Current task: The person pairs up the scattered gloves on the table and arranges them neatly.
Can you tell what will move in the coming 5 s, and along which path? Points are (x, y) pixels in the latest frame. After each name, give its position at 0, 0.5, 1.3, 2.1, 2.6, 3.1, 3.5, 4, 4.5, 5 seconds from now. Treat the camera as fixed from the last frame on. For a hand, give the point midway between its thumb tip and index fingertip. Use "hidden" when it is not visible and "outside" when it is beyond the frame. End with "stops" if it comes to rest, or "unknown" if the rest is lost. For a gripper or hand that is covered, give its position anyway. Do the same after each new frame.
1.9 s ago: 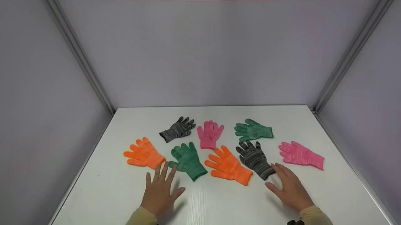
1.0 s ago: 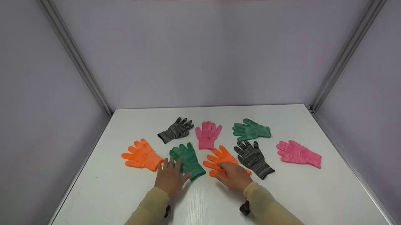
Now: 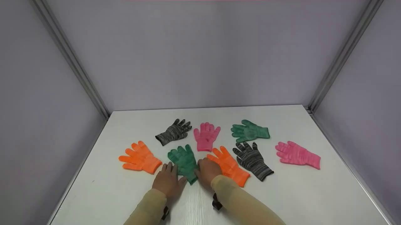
green knit glove: (185, 163) (185, 164) (187, 172) (186, 180) stops
left hand: (179, 172) (179, 173) (179, 180) (179, 188) (177, 190) (177, 190) (177, 190) (176, 191) (176, 190) (181, 195)
right hand: (196, 169) (194, 168) (194, 183) (192, 192) (190, 196) (190, 196) (189, 196) (188, 197) (187, 196) (189, 190)

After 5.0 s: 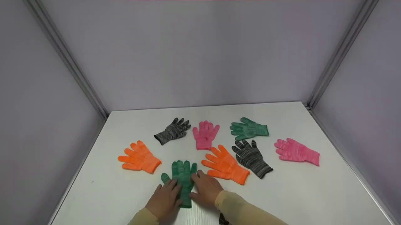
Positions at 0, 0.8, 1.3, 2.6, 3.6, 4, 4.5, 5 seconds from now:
left hand: (181, 194) (181, 193) (181, 192) (207, 167) (232, 149) (242, 146) (239, 142) (238, 139)
right hand: (189, 188) (188, 188) (189, 187) (230, 154) (265, 129) (268, 125) (263, 125) (268, 123)

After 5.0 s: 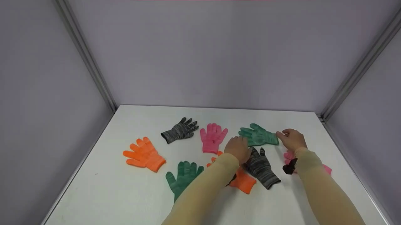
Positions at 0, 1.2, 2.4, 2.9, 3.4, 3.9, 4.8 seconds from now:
green knit glove: (258, 136) (258, 135) (257, 136) (257, 134) (257, 133) (260, 131) (253, 128)
right hand: (280, 132) (274, 139) (275, 144) (273, 140) (270, 132) (266, 131) (255, 135)

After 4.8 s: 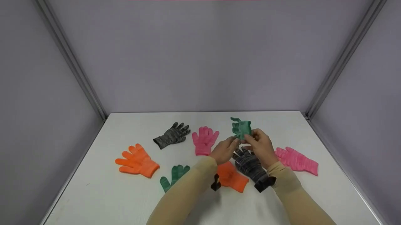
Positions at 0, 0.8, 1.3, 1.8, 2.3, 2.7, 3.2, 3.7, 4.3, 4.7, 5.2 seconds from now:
green knit glove: (242, 129) (227, 140) (216, 144) (211, 150) (202, 161) (196, 166) (192, 170) (186, 174) (181, 182) (180, 184) (180, 185)
left hand: (238, 139) (226, 140) (217, 149) (210, 152) (201, 156) (189, 159) (185, 160) (179, 160) (173, 167) (172, 170) (172, 172)
right hand: (245, 135) (229, 152) (222, 166) (221, 156) (210, 158) (203, 164) (195, 170) (190, 178) (186, 189) stops

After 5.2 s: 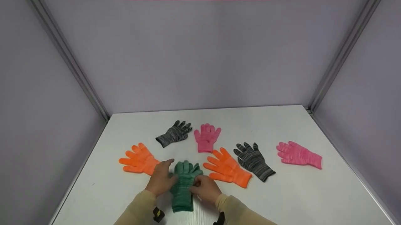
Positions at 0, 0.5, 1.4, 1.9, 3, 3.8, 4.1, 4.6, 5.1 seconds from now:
left hand: (176, 170) (178, 204) (198, 178) unknown
right hand: (190, 188) (190, 188) (190, 190) (189, 190) (189, 190) (189, 184) (188, 179) (192, 176) (191, 181)

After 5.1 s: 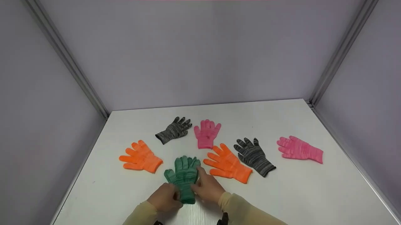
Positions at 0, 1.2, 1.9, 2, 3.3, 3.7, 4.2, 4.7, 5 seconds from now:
left hand: (178, 205) (177, 203) (172, 182) (173, 182) (169, 174) (186, 180) (188, 177) (182, 176) (177, 169)
right hand: (191, 178) (188, 202) (188, 202) (188, 202) (188, 201) (190, 200) (189, 201) (185, 195) (184, 191)

